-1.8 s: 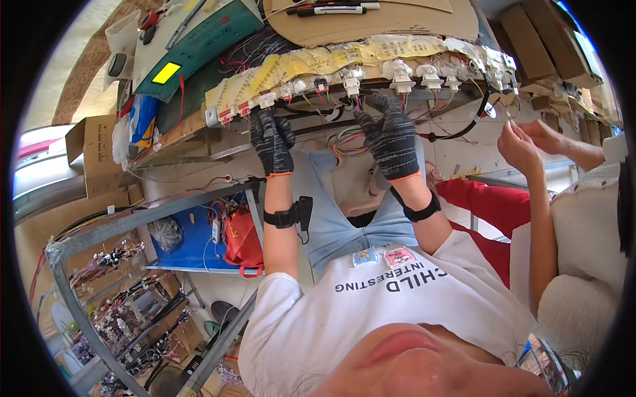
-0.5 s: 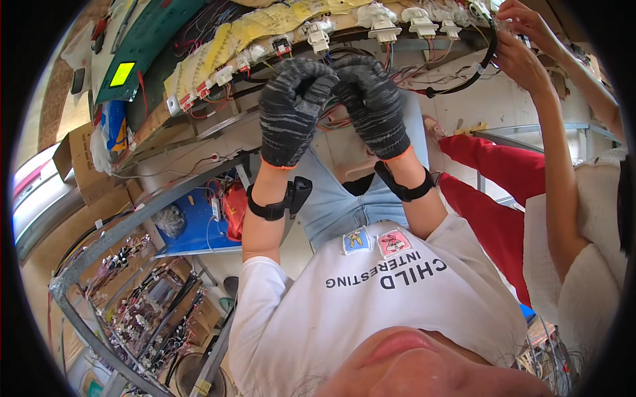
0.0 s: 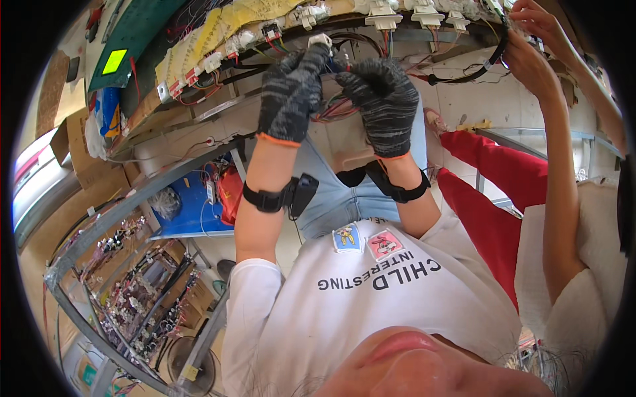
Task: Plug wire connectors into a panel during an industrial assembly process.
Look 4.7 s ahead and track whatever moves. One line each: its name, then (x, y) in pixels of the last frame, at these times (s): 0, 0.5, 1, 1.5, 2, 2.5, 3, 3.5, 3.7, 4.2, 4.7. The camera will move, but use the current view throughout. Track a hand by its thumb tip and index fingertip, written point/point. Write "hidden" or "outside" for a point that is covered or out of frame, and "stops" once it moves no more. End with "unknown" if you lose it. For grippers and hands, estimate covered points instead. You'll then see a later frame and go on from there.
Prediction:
white plastic connector with blue and purple wires: (320, 43) (348, 100) (314, 82) (321, 79) (324, 81) (327, 91) (319, 84) (323, 84) (318, 75) (321, 84) (331, 81)
red wire with metal terminal: hidden hidden hidden (346, 89) (348, 88) (341, 87) (335, 87) (333, 81) (332, 78) (335, 88) hidden
left hand: (326, 56)/(321, 54) (347, 107)/(338, 87) (316, 83)/(319, 70) (304, 80)/(322, 70) (324, 86)/(321, 64) (328, 93)/(329, 75) (312, 80)/(320, 72) (329, 89)/(330, 73) (309, 81)/(318, 67) (312, 82)/(321, 72) (332, 82)/(337, 74)
right hand: (347, 84)/(351, 71) (369, 86)/(372, 76) (368, 88)/(376, 80) (354, 107)/(361, 95) (369, 102)/(361, 90) (356, 106)/(353, 97) (346, 96)/(350, 84) (353, 98)/(351, 90) (341, 90)/(348, 78) (347, 108)/(344, 86) (350, 109)/(352, 89)

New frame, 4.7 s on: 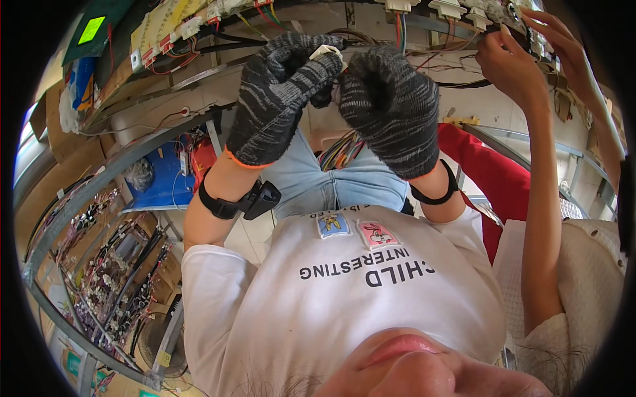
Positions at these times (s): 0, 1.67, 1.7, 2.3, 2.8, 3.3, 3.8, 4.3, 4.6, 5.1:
white plastic connector with blue and purple wires: (328, 58) (319, 60) (320, 59) (318, 59) (318, 57) (310, 57) (319, 88) (333, 67) (336, 67) (343, 67)
red wire with metal terminal: hidden (367, 53) (368, 54) (357, 60) (347, 76) (338, 79) (345, 97) (344, 130) stops
left hand: (329, 58)/(335, 50) (304, 52)/(339, 33) (304, 52)/(339, 33) (299, 45)/(335, 26) (288, 52)/(314, 28) (288, 56)/(311, 25) (316, 105)/(311, 65) (324, 133)/(321, 111) (328, 133)/(332, 117) (326, 130)/(329, 112)
right hand: (345, 92)/(352, 70) (384, 82)/(382, 57) (385, 82)/(383, 58) (369, 89)/(376, 69) (426, 37)/(353, 40) (434, 59)/(441, 38) (374, 97)/(374, 88) (378, 149)/(367, 115) (431, 95)/(433, 51) (431, 91)/(435, 48)

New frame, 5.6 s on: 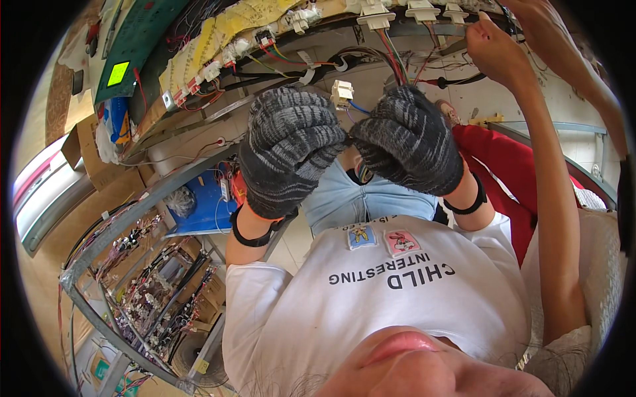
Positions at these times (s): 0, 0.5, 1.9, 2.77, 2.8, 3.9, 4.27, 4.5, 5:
white plastic connector with blue and purple wires: (342, 94) (323, 40) hidden hidden hidden hidden hidden hidden hidden
red wire with metal terminal: (348, 137) (310, 65) (305, 51) hidden hidden hidden hidden hidden hidden
left hand: (333, 143)/(333, 130) (302, 73)/(297, 62) (291, 57)/(289, 47) (312, 83)/(306, 49) (311, 81)/(306, 48) (314, 84)/(311, 52) stops
right hand: (373, 155)/(357, 132) (324, 75)/(323, 62) (311, 61)/(316, 52) (329, 55)/(332, 54) (329, 54)/(333, 54) (329, 60)/(336, 58) (329, 62)/(335, 58) (330, 61)/(335, 57) (329, 55)/(332, 54)

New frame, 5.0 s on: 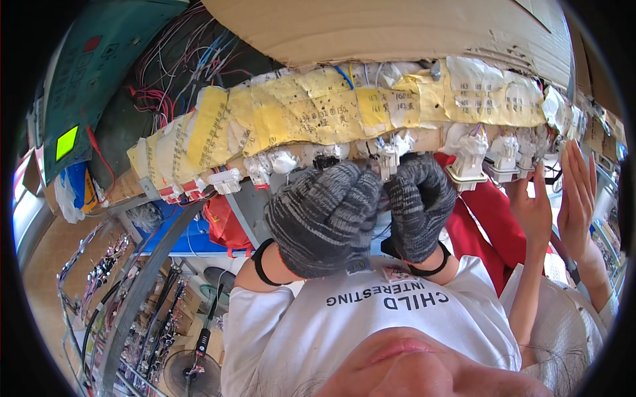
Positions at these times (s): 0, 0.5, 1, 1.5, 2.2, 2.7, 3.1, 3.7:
red wire with metal terminal: hidden (383, 200) (371, 189) (370, 183) hidden hidden hidden (382, 216)
left hand: (366, 209)/(377, 175) (353, 215)/(372, 197) (345, 205)/(360, 187) (349, 194)/(356, 168) (369, 222)/(364, 178) (362, 211)/(365, 183) (354, 206)/(361, 178) (350, 236)/(378, 219)
right hand: (392, 182)/(397, 183) (382, 202)/(386, 189) (376, 197)/(381, 191) (383, 184)/(385, 186) (387, 188)/(390, 186) (382, 186)/(386, 183) (388, 185)/(390, 183) (381, 220)/(388, 215)

